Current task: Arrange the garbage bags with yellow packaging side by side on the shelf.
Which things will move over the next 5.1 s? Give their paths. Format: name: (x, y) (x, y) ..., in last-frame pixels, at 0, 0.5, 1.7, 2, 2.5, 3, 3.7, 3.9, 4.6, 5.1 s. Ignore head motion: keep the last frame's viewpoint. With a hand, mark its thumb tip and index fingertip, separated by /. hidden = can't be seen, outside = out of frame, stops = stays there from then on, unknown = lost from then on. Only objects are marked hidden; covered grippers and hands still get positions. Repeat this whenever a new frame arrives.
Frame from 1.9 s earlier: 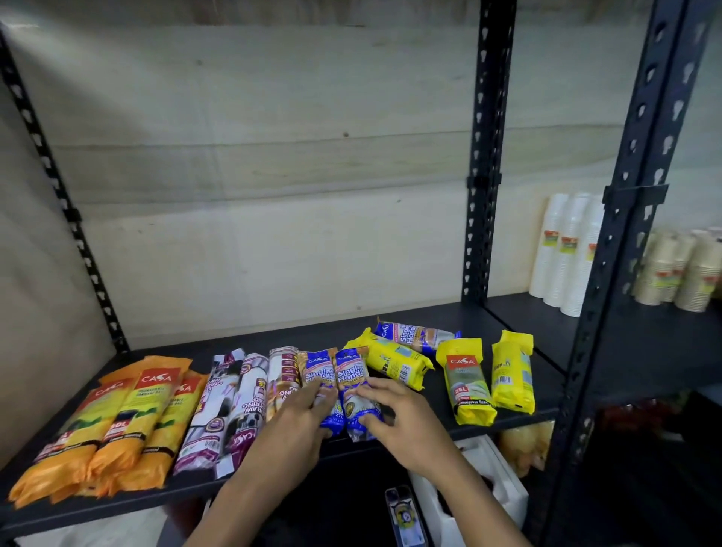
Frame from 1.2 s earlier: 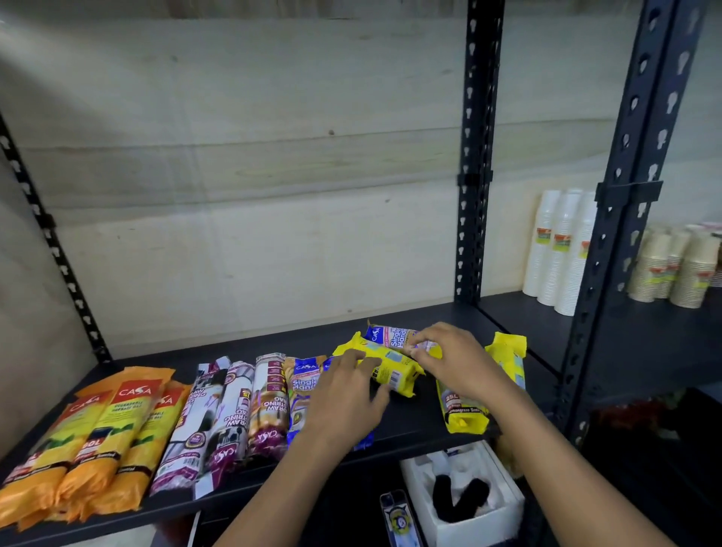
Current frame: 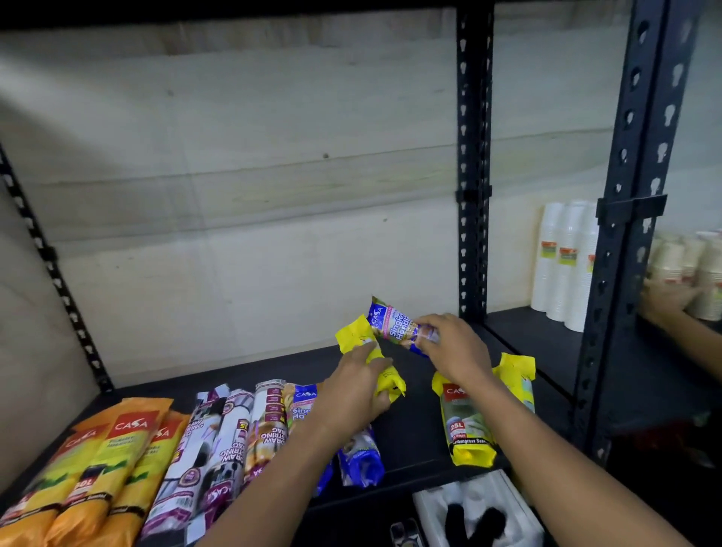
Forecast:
yellow garbage bag pack: (370, 355) (322, 386) (417, 390) (418, 399) (419, 398) (416, 398) (419, 405) stops
yellow garbage bag pack: (517, 383) (517, 383) (515, 389) (512, 394) (494, 393) (495, 392) (501, 389) (499, 396) (500, 401) (501, 401)
blue garbage bag pack: (403, 327) (383, 383) (378, 405) stops
left hand: (386, 392)/(390, 356) (329, 424)/(340, 382) (432, 430)/(443, 387) (442, 447)/(450, 388) (483, 451)/(465, 399) (472, 443)/(456, 389) (451, 445)/(450, 398) (450, 456)/(452, 414) (438, 443)/(443, 419) (440, 448)/(425, 423)
right hand: (421, 337)/(417, 320) (392, 378)/(399, 376) (479, 392)/(485, 385) (501, 416)/(490, 382) (509, 412)/(486, 387) (520, 435)/(492, 379) (515, 423)/(505, 397) (518, 414)/(519, 403) (536, 423)/(521, 402) (507, 448)/(494, 381)

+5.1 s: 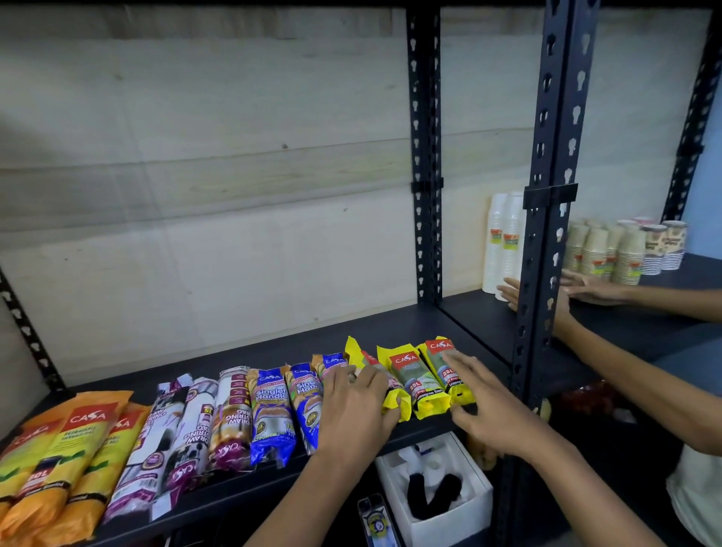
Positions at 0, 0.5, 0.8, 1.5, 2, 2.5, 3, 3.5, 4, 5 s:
blue garbage bag pack: (332, 370) (332, 370) (332, 370) (332, 370) (332, 370) (332, 370) (332, 370) (340, 392) (344, 388) (345, 398)
left hand: (394, 414)/(381, 393) (399, 416)/(390, 387) (402, 413)/(389, 378) (411, 419)/(410, 362) (405, 416)/(413, 364) (403, 417)/(417, 366) (395, 429)/(386, 362) (316, 474)/(317, 417) (330, 443)/(309, 398) (321, 459)/(327, 409)
right hand: (454, 409)/(442, 351) (434, 430)/(419, 348) (430, 430)/(420, 344) (423, 412)/(415, 351) (433, 424)/(413, 358) (434, 422)/(416, 356) (404, 411)/(395, 344) (348, 440)/(328, 381) (358, 430)/(334, 377) (353, 440)/(337, 388)

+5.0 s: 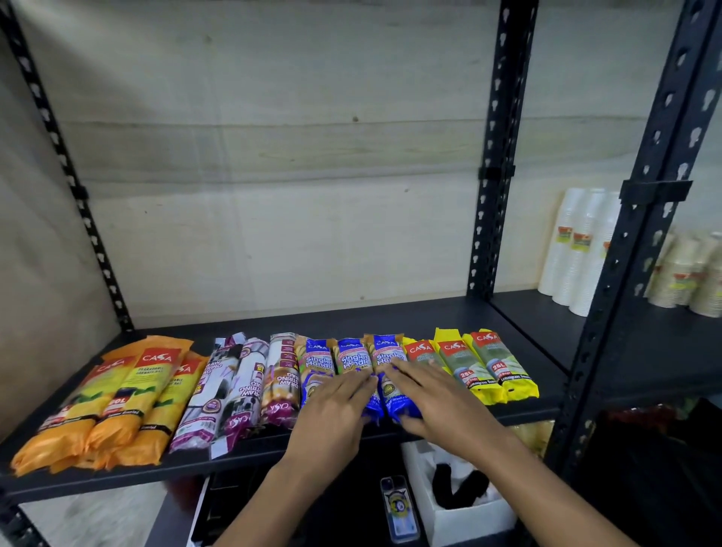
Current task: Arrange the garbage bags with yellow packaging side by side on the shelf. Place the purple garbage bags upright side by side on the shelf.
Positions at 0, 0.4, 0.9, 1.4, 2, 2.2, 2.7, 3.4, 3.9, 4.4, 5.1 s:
purple and white garbage bag pack: (282, 381) (282, 381) (282, 381) (282, 381) (282, 381) (282, 381) (282, 381) (275, 378) (268, 375) (277, 338) (287, 325)
purple and white garbage bag pack: (246, 391) (246, 391) (246, 391) (246, 391) (246, 391) (246, 391) (246, 391) (244, 389) (239, 388) (243, 389) (232, 337)
left hand: (365, 432)/(375, 385) (368, 432)/(370, 366) (330, 421)/(328, 364) (338, 422)/(330, 367) (346, 428)/(345, 364) (342, 425)/(345, 368) (292, 426)/(287, 363) (243, 454)/(241, 397) (206, 417)/(258, 379) (226, 420)/(274, 396) (227, 309)/(207, 307)
right hand: (398, 420)/(386, 366) (392, 424)/(382, 364) (357, 421)/(346, 364) (357, 417)/(349, 367) (467, 373)/(466, 343) (464, 378)/(461, 352) (381, 379)/(379, 355) (277, 439)/(268, 390) (275, 395)/(266, 380) (289, 303)/(305, 302) (285, 280)/(308, 277)

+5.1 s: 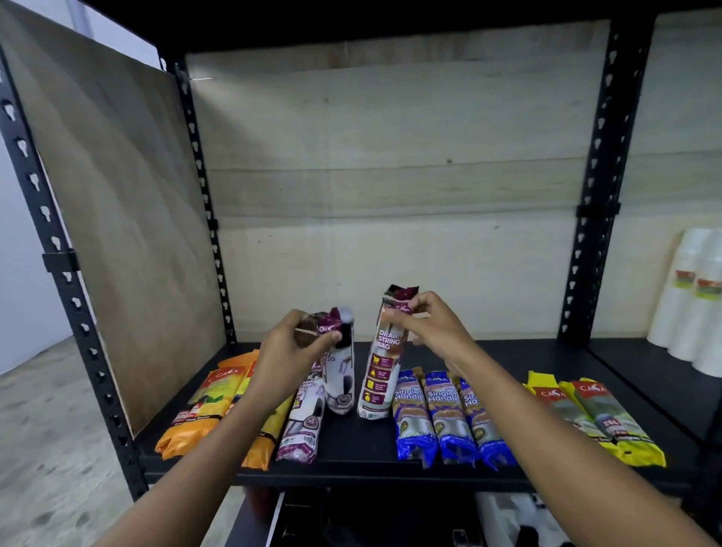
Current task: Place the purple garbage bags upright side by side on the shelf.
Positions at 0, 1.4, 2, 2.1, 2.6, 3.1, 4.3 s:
purple and white garbage bag pack: (385, 353) (374, 417) (373, 412) (372, 412) (372, 409) stops
purple and white garbage bag pack: (338, 360) (337, 416) (341, 412) (340, 412) (342, 410) stops
left hand: (339, 333)/(320, 330) (345, 475)/(349, 415) (352, 475)/(352, 410) (355, 473)/(354, 410) (357, 471)/(357, 426) (400, 474)/(392, 397) (428, 468)/(421, 393)
right hand: (388, 311)/(406, 309) (379, 359)/(380, 354) (365, 462)/(364, 401) (365, 460)/(364, 399) (368, 458)/(368, 399) (433, 492)/(423, 394) (444, 480)/(440, 395)

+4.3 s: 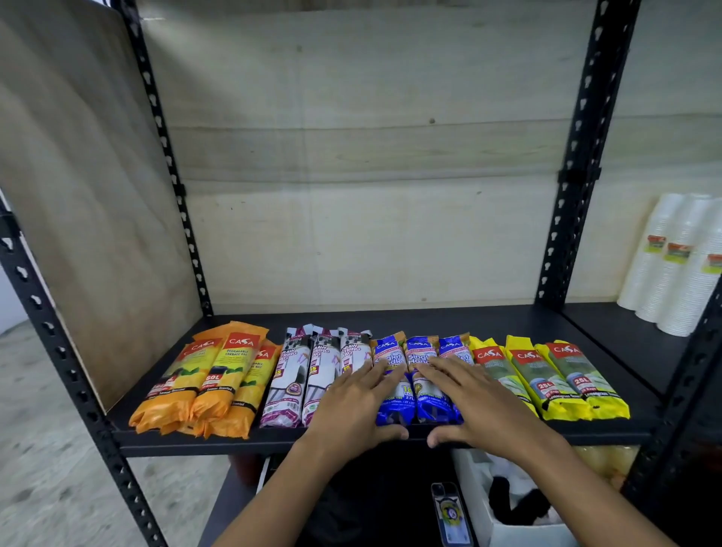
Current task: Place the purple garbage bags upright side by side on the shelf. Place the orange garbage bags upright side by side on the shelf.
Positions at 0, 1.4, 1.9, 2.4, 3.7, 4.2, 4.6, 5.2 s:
purple and white garbage bag pack: (355, 363) (352, 368) (347, 367) (324, 406) stops
purple and white garbage bag pack: (322, 378) (323, 373) (322, 376) (324, 415) stops
orange garbage bag pack: (178, 380) (178, 380) (178, 380) (180, 374) (206, 360) (304, 351) (312, 361) (304, 360)
orange garbage bag pack: (228, 371) (228, 371) (228, 371) (223, 371) (246, 357) (339, 353) (349, 361) (349, 362)
left hand: (408, 429)/(402, 358) (285, 428)/(304, 388) (289, 424)/(301, 372) (177, 427)/(190, 365) (198, 396)/(210, 356) (295, 386)/(310, 350) (314, 399)/(322, 358) (212, 379)/(214, 347)
right hand: (424, 440)/(421, 360) (317, 416)/(314, 369) (303, 431)/(311, 366) (213, 416)/(230, 353) (225, 400)/(227, 350) (323, 395)/(323, 348) (334, 407)/(331, 359) (241, 399)/(252, 342)

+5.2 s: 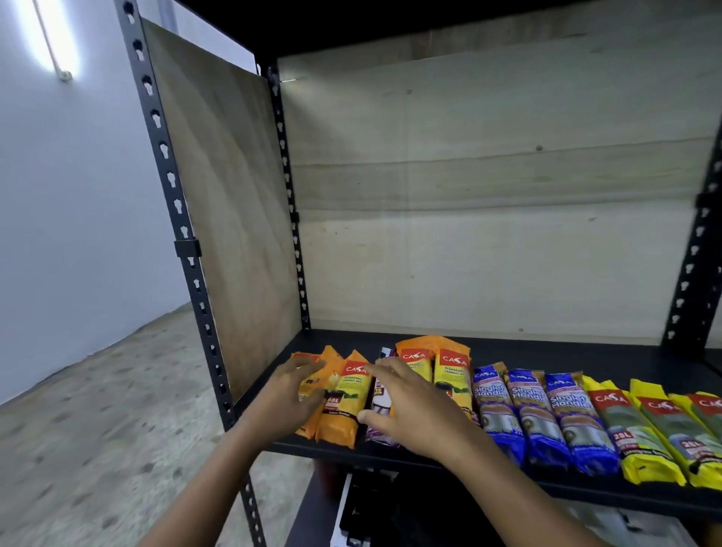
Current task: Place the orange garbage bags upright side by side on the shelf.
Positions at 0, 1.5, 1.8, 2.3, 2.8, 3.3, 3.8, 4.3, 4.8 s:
orange garbage bag pack: (345, 399) (355, 388) (353, 390) (352, 393) (352, 392) (351, 391) (355, 387) (356, 388) (352, 398)
orange garbage bag pack: (297, 372) (297, 372) (297, 372) (284, 383) (281, 382) (294, 381) (289, 388) stops
left hand: (324, 388)/(325, 358) (308, 406)/(299, 381) (316, 417)/(323, 399) (316, 441)/(327, 395) (316, 436)/(328, 392) (311, 403)/(315, 379) (279, 438)/(296, 387) (292, 435)/(295, 392) (342, 435)/(338, 384)
right hand: (358, 410)/(365, 357) (351, 431)/(353, 397) (345, 429)/(350, 394) (347, 436)/(343, 393) (344, 437)/(343, 392) (341, 438)/(341, 393) (304, 441)/(311, 380) (314, 427)/(312, 388) (354, 397)/(367, 346)

